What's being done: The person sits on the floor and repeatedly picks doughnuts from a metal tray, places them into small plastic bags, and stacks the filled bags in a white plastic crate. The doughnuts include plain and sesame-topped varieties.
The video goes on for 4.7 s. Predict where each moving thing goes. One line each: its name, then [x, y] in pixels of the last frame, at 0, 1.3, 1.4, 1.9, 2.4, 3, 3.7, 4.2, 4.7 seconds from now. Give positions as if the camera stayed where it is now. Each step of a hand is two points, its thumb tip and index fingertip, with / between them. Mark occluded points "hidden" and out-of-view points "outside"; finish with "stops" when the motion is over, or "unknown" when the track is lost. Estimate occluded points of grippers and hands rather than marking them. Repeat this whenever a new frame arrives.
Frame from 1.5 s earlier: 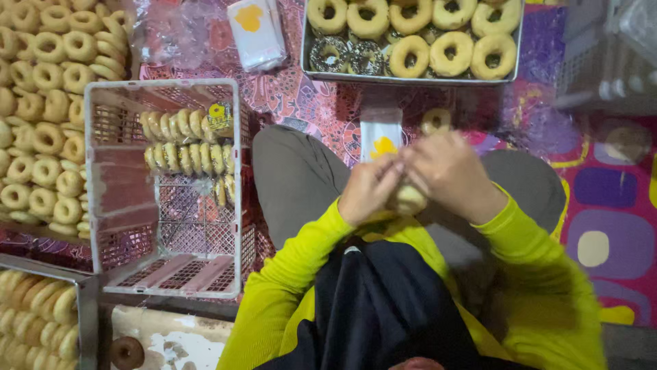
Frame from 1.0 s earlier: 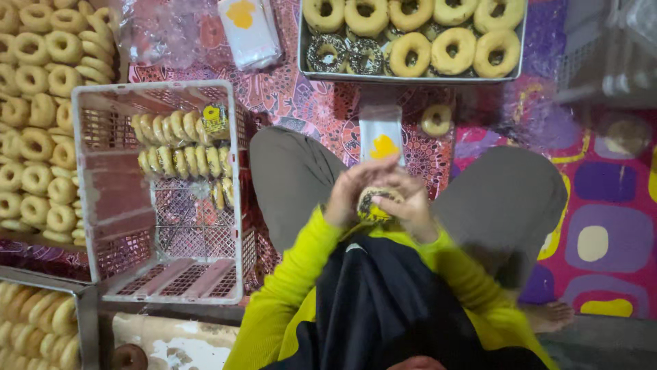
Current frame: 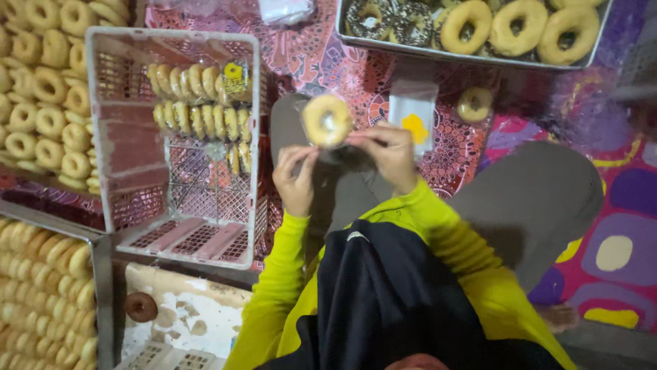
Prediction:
bagged sprinkled doughnut: [327, 120] [480, 101] stops
sprinkled doughnut: outside outside outside [409, 127] [420, 114] [447, 220] [395, 205] [315, 164] [488, 97]
clear bag with yellow logo: hidden [405, 96] [364, 112] [383, 101] [417, 106] [440, 207] [394, 199] [315, 166] [487, 97]
left hand: [315, 158]/[312, 155] [375, 99]/[383, 91] [343, 88]/[367, 87] [347, 66]/[372, 56] [418, 105]/[429, 89] [429, 187]/[438, 179] [384, 162]/[388, 163] [302, 178]/[301, 176] [476, 93]/[471, 100]
right hand: [357, 141]/[355, 137] [400, 132]/[385, 113] [393, 137]/[373, 123] [442, 112]/[420, 97] [438, 135]/[468, 95] [530, 118]/[538, 96] [392, 173]/[395, 165] [331, 161]/[334, 166] [489, 97]/[496, 100]

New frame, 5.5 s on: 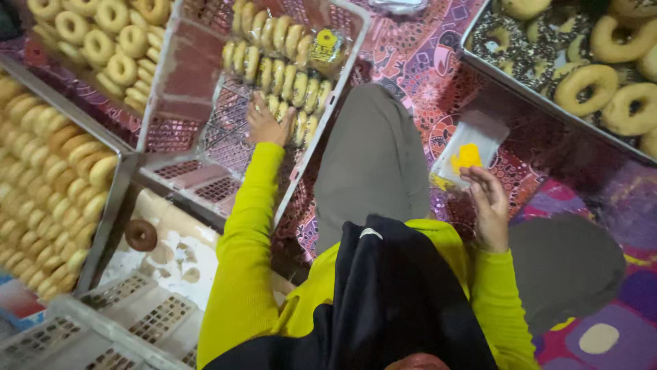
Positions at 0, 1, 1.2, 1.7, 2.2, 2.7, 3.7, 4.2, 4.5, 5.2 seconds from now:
sprinkled doughnut: [273, 109] [287, 96] stops
clear bag with yellow logo: [273, 109] [278, 96] [278, 96] [278, 96] [278, 96] [278, 96] [278, 96] [278, 96] [278, 96] hidden
sprinkled doughnut: [586, 90] [586, 90] [586, 90] [586, 90] [639, 71] [522, 153] [519, 234] [404, 159] [525, 146] [585, 160]
clear bag with yellow logo: hidden [482, 139] [482, 139] [488, 136] [485, 92] [528, 135] [525, 233] [405, 159] [525, 147] [585, 160]
left hand: [288, 107]/[250, 88] [458, 148]/[461, 105] [460, 153]/[466, 108] [467, 136]/[457, 100] [463, 71]/[489, 73] [534, 136]/[534, 121] [514, 201]/[540, 202] [365, 163]/[364, 157] [451, 156]/[456, 131] [474, 130]/[456, 97]
right hand: [476, 187]/[474, 173] [459, 173]/[502, 146] [476, 162]/[507, 139] [483, 133]/[482, 123] [609, 89]/[621, 88] [534, 169]/[558, 146] [474, 213]/[473, 201] [395, 164]/[399, 162] [513, 155]/[518, 151] [469, 141]/[474, 132]

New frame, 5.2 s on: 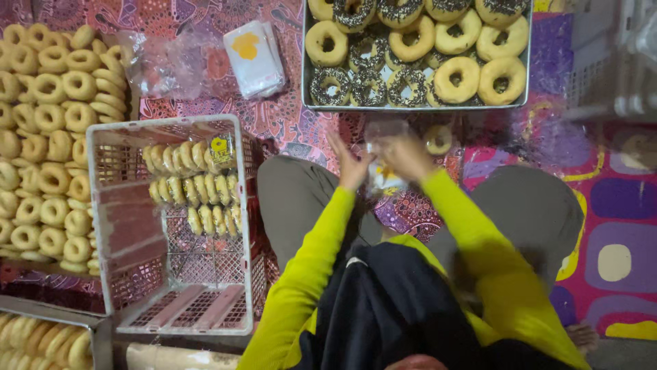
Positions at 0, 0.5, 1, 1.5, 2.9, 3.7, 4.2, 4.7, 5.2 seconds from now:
sprinkled doughnut: [457, 79] [461, 64] [400, 177] [410, 210] [316, 173] [449, 127] stops
clear bag with yellow logo: [384, 156] [373, 151] [394, 171] [412, 218] [315, 176] [449, 127] stops
sprinkled doughnut: [501, 81] [501, 81] [501, 81] [501, 81] [501, 81] [501, 81] [513, 64] [422, 179] [400, 177]
clear bag with yellow logo: hidden [396, 184] [396, 184] [396, 184] [396, 184] [401, 152] [404, 157] [426, 176] [405, 200]
left hand: [374, 148]/[347, 130] [335, 119]/[357, 112] [400, 144]/[399, 128] [399, 166]/[405, 154] [314, 192]/[312, 184] [377, 155]/[358, 122] [356, 120]/[379, 113] [404, 137]/[407, 116] [403, 178]/[380, 138]
right hand: [373, 160]/[374, 150] [445, 74]/[454, 75] [421, 179]/[417, 154] [421, 162]/[419, 153] [338, 177]/[337, 166] [374, 141]/[377, 141] [490, 66]/[509, 65] [440, 172]/[426, 148] [416, 163]/[414, 155]

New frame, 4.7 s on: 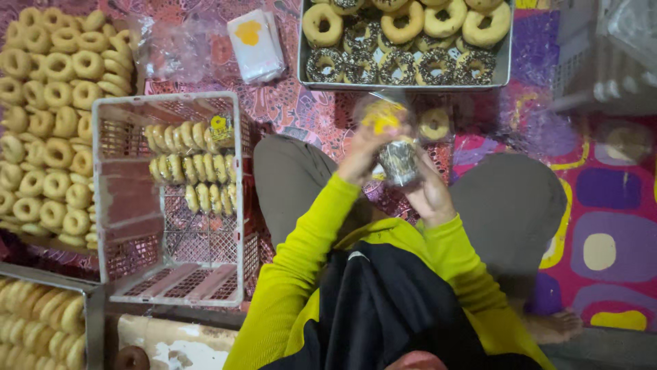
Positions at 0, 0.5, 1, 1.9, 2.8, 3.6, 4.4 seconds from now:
sprinkled doughnut: hidden hidden hidden hidden [232, 213] [180, 193] [180, 193]
sprinkled doughnut: [433, 124] [433, 124] [433, 124] [433, 124] [219, 207] [170, 194] [170, 194]
clear bag with yellow logo: [433, 124] [433, 124] [433, 124] [433, 124] [210, 207] hidden hidden
sprinkled doughnut: [398, 161] [376, 160] [372, 222] [325, 186] [211, 202] [159, 189] [159, 189]
clear bag with yellow logo: [388, 139] [375, 155] [372, 217] [325, 187] [215, 202] [159, 194] [159, 194]
left hand: [383, 123]/[388, 106] [382, 163]/[363, 125] [374, 204]/[381, 198] [316, 206]/[313, 201] [248, 221]/[190, 198] [279, 150]/[259, 144] [373, 155]/[361, 128]
right hand: [417, 157]/[406, 137] [393, 146]/[391, 139] [435, 143]/[434, 128] [341, 187]/[341, 181] [377, 175]/[371, 161] [407, 151]/[414, 142] [367, 127]/[370, 122]

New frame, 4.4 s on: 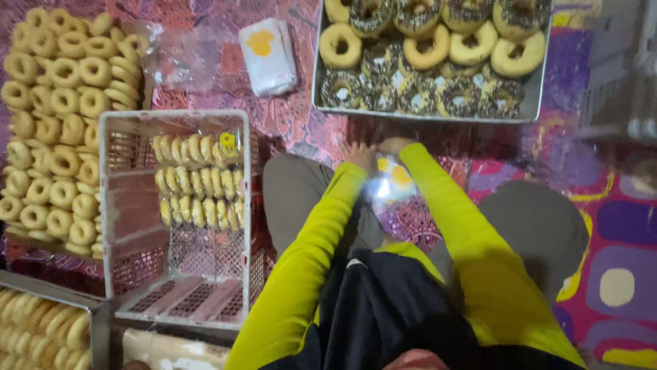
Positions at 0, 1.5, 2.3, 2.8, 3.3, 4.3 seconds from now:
sprinkled doughnut: [371, 14] [396, 169] [413, 267] [414, 275] [324, 228] [456, 156]
clear bag with yellow logo: [390, 173] [381, 174] [418, 282] [413, 283] [324, 229] [456, 156]
clear bag with yellow logo: hidden hidden [401, 198] [401, 198] [401, 198] [400, 178]
left hand: [386, 177]/[375, 146] [383, 148]/[390, 138] [395, 226]/[414, 223] [397, 253]/[422, 247] [308, 235]/[306, 231] [390, 188]/[377, 148]
right hand: [381, 144]/[383, 138] [409, 180]/[442, 145] [429, 239]/[430, 225] [394, 266]/[386, 250] [338, 225]/[344, 224] [396, 163]/[399, 154]

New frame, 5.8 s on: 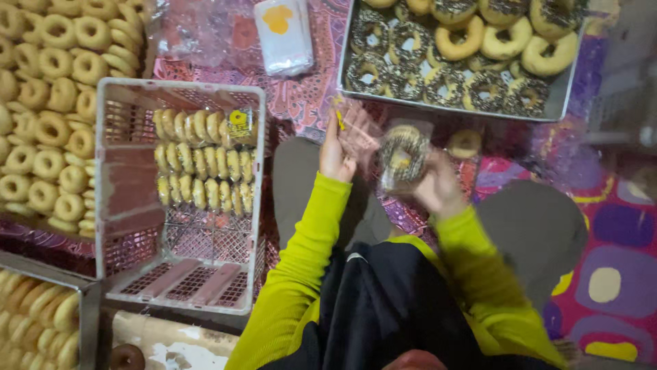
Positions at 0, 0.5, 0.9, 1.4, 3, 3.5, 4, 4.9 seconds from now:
sprinkled doughnut: [403, 155] [432, 156] [483, 242] [483, 255] [475, 142] [489, 153] stops
clear bag with yellow logo: [370, 139] [438, 160] [490, 236] [493, 263] [475, 142] [489, 153] stops
sprinkled doughnut: [454, 6] [454, 6] [454, 6] [454, 6] [454, 6] [454, 6] [445, 73] [430, 183]
clear bag with yellow logo: hidden hidden [445, 163] [445, 163] [445, 163] [448, 169] [423, 145] [567, 289]
left hand: [331, 114]/[348, 103] [426, 148]/[423, 133] [441, 181]/[447, 174] [431, 219]/[451, 206] [405, 178]/[395, 147] [396, 162]/[382, 136] [352, 123]/[377, 111] [422, 162]/[423, 151]
right hand: [425, 135]/[402, 123] [440, 174]/[466, 138] [468, 188]/[467, 171] [429, 241]/[423, 231] [463, 145]/[478, 144] [407, 173]/[403, 162] unknown

